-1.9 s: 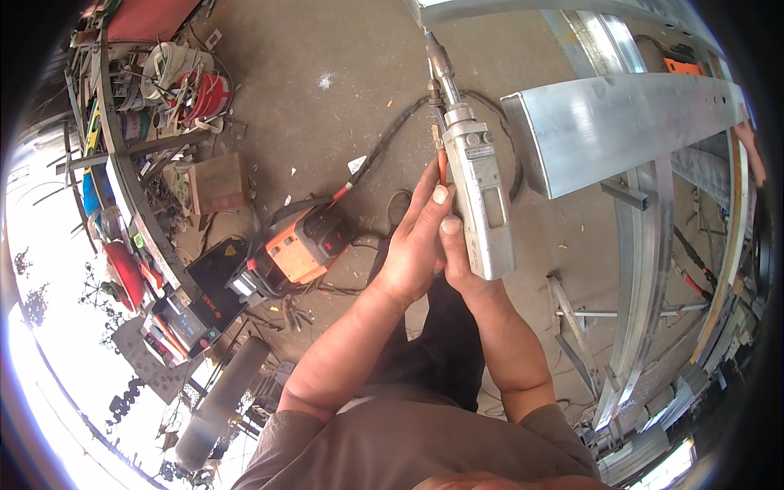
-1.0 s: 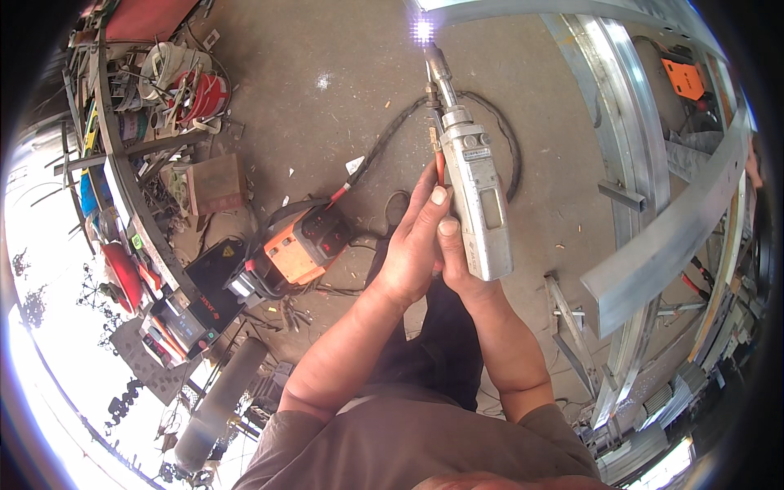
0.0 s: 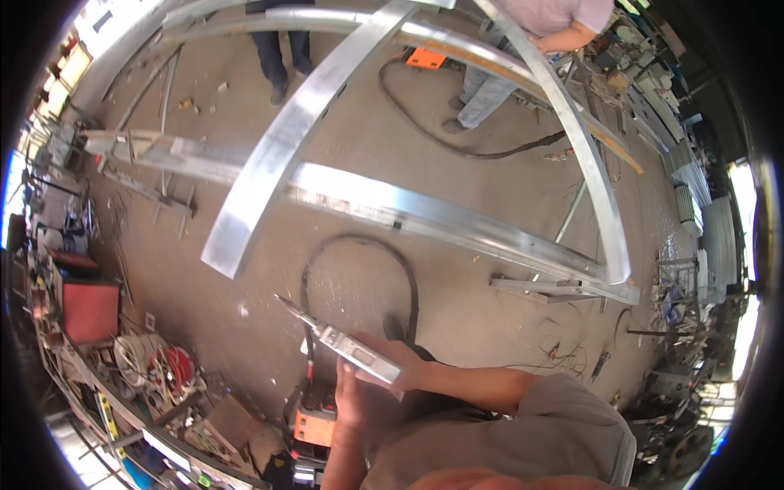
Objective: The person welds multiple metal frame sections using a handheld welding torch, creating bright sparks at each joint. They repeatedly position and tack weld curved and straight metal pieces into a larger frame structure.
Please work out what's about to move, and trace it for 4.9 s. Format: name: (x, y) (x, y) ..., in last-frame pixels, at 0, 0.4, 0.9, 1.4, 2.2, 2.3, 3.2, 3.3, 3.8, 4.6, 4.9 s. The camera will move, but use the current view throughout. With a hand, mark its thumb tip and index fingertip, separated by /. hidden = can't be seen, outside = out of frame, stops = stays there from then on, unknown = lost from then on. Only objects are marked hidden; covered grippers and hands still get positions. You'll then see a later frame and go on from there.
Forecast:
silver handheld welding torch: (349, 349) (420, 316) (459, 299) (507, 324) (626, 296) (636, 294) (641, 339) (643, 335) (643, 289) (620, 258) (596, 244)
curved galvanized metal beam: (576, 129) (576, 129) (576, 129) (576, 129) (576, 129) (576, 129) (559, 140) (547, 130) (441, 157) (430, 206) (441, 206)
left hand: (343, 363)/(348, 347) (379, 365)/(383, 366) (406, 348)/(407, 347) (423, 376)/(424, 368) (592, 264)/(585, 253) (618, 243)/(608, 230) (617, 180)/(607, 181) (603, 177)/(595, 179) (460, 184)/(426, 191) (408, 230)/(374, 214) (359, 296)/(346, 295)
right hand: (358, 373)/(350, 333) (423, 347)/(421, 301) (450, 333)/(470, 280) (492, 354)/(516, 319) (612, 308)/(612, 301) (623, 303)/(622, 297) (634, 340)/(630, 335) (636, 335)/(631, 331) (636, 296)/(626, 292) (613, 278)/(601, 268) (597, 272)/(584, 258)

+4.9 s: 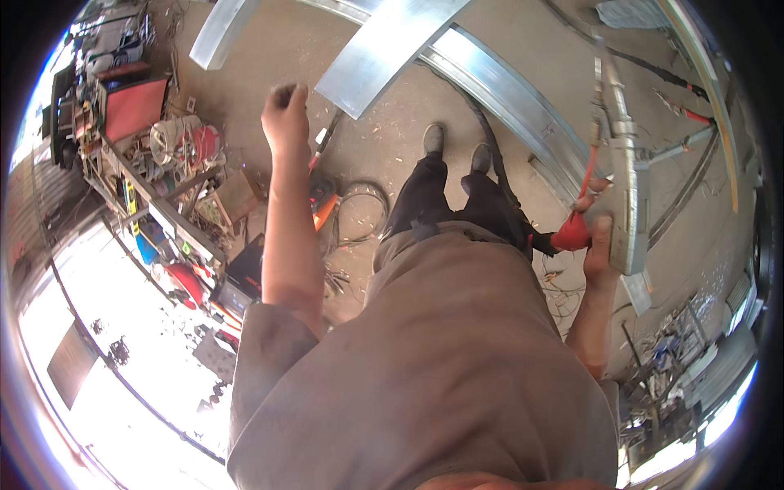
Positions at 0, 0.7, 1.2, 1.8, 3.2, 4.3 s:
silver handheld welding torch: (626, 181) (441, 137) (434, 155) (440, 162) (385, 135) (386, 139)
left hand: (307, 86)/(303, 83) (357, 127)/(354, 111) (358, 128)/(355, 116) (360, 126)/(347, 104) (368, 160)/(418, 142) (368, 163)/(420, 145)
right hand: (601, 214)/(600, 184) (443, 180)/(447, 119) (430, 194)/(437, 140) (433, 202)/(445, 147) (361, 173)/(368, 122) (361, 176)/(367, 126)

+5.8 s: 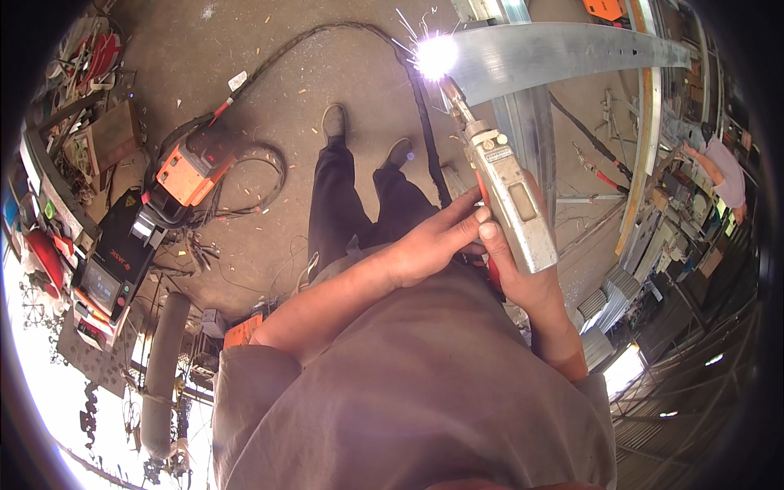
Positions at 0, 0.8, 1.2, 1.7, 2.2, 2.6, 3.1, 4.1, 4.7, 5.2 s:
silver handheld welding torch: (506, 186) (507, 194) (512, 198) (515, 204) (512, 206) (516, 210) (519, 214) (521, 222) (582, 233) (590, 246)
curved galvanized metal beam: (557, 51) (557, 51) (557, 51) (557, 51) (557, 51) (557, 51) (557, 51) (557, 51) (605, 69) (571, 45)
left hand: (484, 207)/(488, 186) (487, 215)/(490, 191) (491, 220)/(491, 198) (494, 225)/(495, 204) (494, 227)/(492, 208) (497, 233)/(493, 212) (498, 237)/(493, 219) (505, 248)/(494, 226) (505, 127)/(513, 77) (478, 75)/(495, 5)
right hand: (484, 223)/(507, 167) (489, 231)/(507, 179) (490, 235)/(510, 181) (493, 238)/(512, 184) (492, 241)/(515, 187) (496, 244)/(517, 191) (498, 249)/(522, 196) (502, 258)/(525, 207) (562, 261)/(559, 240) (574, 265)/(571, 249)

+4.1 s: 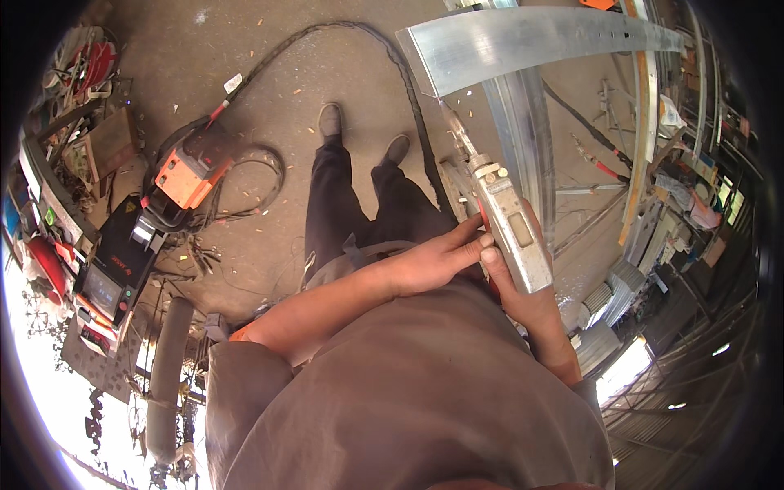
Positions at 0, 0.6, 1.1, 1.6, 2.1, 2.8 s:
silver handheld welding torch: (507, 212) (575, 222) (587, 237) (582, 223) (548, 153) (518, 125)
curved galvanized metal beam: (551, 34) (580, 41) (550, 25) outside outside outside
left hand: (489, 239)/(482, 218) (487, 114)/(491, 61) (458, 63)/outside (459, 7)/outside (487, 175)/(470, 149) (509, 213)/(503, 165)
right hand: (486, 250)/(510, 196) (555, 253)/(552, 231) (570, 258)/(567, 241) (566, 247)/(563, 228) (539, 199)/(533, 173) (503, 173)/(498, 155)

